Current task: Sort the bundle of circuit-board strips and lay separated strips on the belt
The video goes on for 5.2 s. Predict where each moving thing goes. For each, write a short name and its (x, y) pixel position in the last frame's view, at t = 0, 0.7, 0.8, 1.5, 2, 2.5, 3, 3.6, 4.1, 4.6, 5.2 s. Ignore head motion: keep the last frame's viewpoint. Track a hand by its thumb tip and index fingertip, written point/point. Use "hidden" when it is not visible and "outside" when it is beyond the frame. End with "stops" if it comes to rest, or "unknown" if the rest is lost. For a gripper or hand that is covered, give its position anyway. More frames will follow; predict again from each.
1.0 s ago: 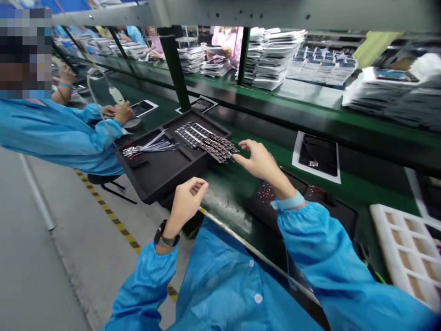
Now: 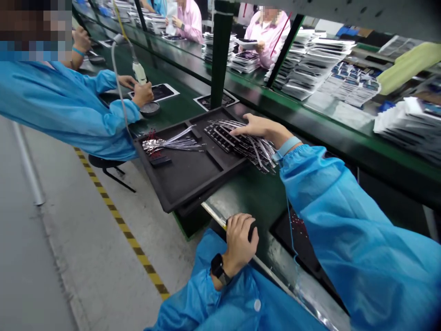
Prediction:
black circuit-board panel with ribbon cables: (238, 143) (274, 196) (265, 206) (258, 212) (264, 215) (257, 213) (259, 212) (261, 217) (259, 216) (262, 221) (259, 218)
green-handled pliers: outside outside (396, 319) (390, 330) (300, 262) (283, 251) (282, 251) (285, 252) (283, 247) stops
left hand: (254, 229)/(258, 221) (282, 201)/(273, 191) (273, 203)/(267, 194) (263, 211)/(255, 203) (270, 215)/(260, 205) (264, 214)/(255, 204) (266, 215)/(256, 204) (269, 218)/(258, 207) (267, 218)/(257, 207) (271, 226)/(261, 215) (265, 217)/(256, 211)
right hand: (231, 134)/(239, 119) (365, 279)/(379, 264) (391, 310)/(398, 305) outside (316, 276)/(303, 274) (291, 257)/(282, 258) (290, 255)/(283, 254) (295, 257)/(285, 259) (292, 253)/(283, 252) (291, 252)/(285, 252) (292, 248)/(283, 254)

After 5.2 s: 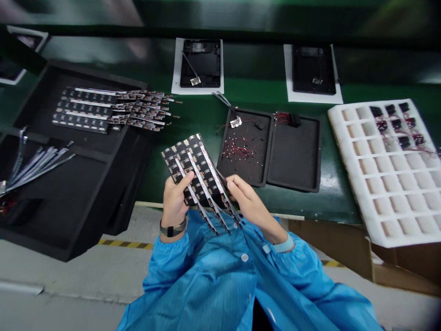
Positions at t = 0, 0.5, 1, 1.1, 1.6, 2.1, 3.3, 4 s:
black circuit-board panel with ribbon cables: (195, 174) (197, 176) (193, 176) (194, 176) (195, 180) (197, 182) (199, 182) (201, 184)
green-handled pliers: (226, 182) (225, 175) (222, 176) (223, 176) (222, 172) (220, 171) (220, 172) (221, 166)
right hand: (229, 182)/(226, 191) (227, 176)/(223, 181) (226, 178)/(223, 182) (226, 178)/(223, 184) (225, 174)/(221, 178) (223, 173)/(220, 178) (223, 172)/(220, 179) (225, 165)/(221, 170)

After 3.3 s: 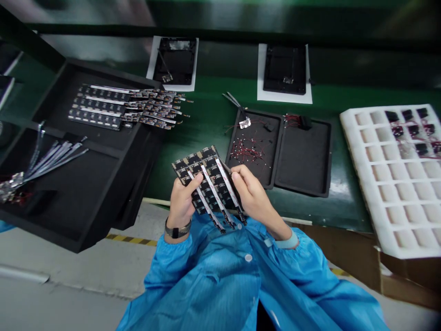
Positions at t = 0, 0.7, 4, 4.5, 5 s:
black circuit-board panel with ribbon cables: (205, 182) (209, 185) (191, 149) stops
black circuit-board panel with ribbon cables: (117, 107) (117, 107) hidden (122, 102) (84, 106)
green-handled pliers: (230, 173) (231, 166) hidden hidden (331, 181)
right hand: (234, 173)/(230, 180) (235, 166)/(231, 171) unknown

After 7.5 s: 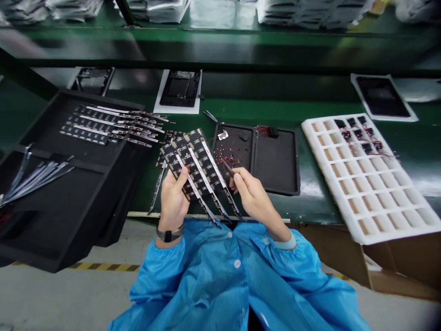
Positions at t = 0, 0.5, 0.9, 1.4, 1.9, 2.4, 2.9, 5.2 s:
black circuit-board panel with ribbon cables: (195, 168) (195, 170) (191, 174) (196, 177) (200, 179) (200, 180) (204, 185) (180, 158)
left hand: (187, 166)/(185, 160) (189, 168)/(186, 162) (180, 164)/(181, 165) (186, 166)/(186, 166) (193, 171)/(193, 170) (194, 172)/(193, 168) (192, 167)/(191, 166) (114, 170)/(114, 166)
right hand: (235, 175)/(226, 178) (229, 174)/(222, 178) (227, 177)/(221, 185) (231, 173)/(224, 180) (227, 169)/(219, 174) (227, 170)/(220, 173) (225, 169)/(220, 179) unknown

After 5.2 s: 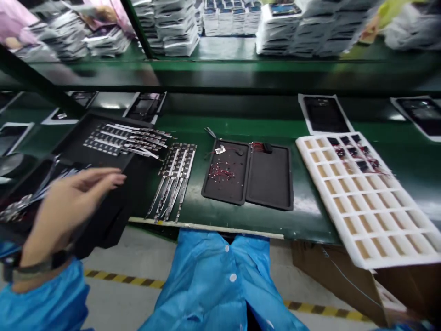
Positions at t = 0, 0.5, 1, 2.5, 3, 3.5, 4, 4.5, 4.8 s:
black circuit-board panel with ribbon cables: (123, 141) (121, 138) (121, 138) hidden hidden hidden (196, 174) (187, 174) (183, 173)
green-handled pliers: hidden (290, 177) (269, 179) (270, 184) (270, 184) (270, 179) (240, 188) (225, 190) (224, 190)
left hand: (119, 178)/(120, 175) (86, 125)/(84, 128) (90, 130)/(92, 132) unknown

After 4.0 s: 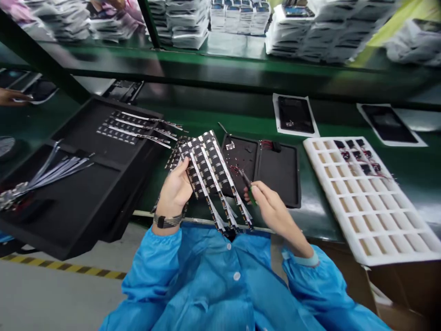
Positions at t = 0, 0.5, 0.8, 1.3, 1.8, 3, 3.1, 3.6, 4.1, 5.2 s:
black circuit-board panel with ribbon cables: (209, 169) (200, 169) (197, 167) (196, 167) (196, 167) (197, 167) (196, 165) (194, 167) (199, 167) (203, 170)
green-handled pliers: (249, 186) (234, 187) (233, 187) (232, 188) (232, 188) (232, 188) (232, 188) (230, 190) (230, 193) (231, 184)
left hand: (189, 157)/(196, 155) (180, 159)/(186, 156) (178, 158)/(181, 155) (178, 159)/(182, 155) (185, 160)/(184, 156) (194, 163)/(192, 159) (193, 163)/(191, 159) (190, 165)/(188, 159) (192, 164)/(192, 160) (194, 166)/(194, 161)
right hand: (254, 187)/(248, 194) (237, 188)/(236, 197) (237, 186)/(236, 196) (237, 187)/(237, 197) (236, 187)/(236, 196) (236, 187)/(234, 195) (236, 187)/(236, 196) (235, 188)/(235, 200) (236, 188)/(239, 204) (237, 183)/(234, 192)

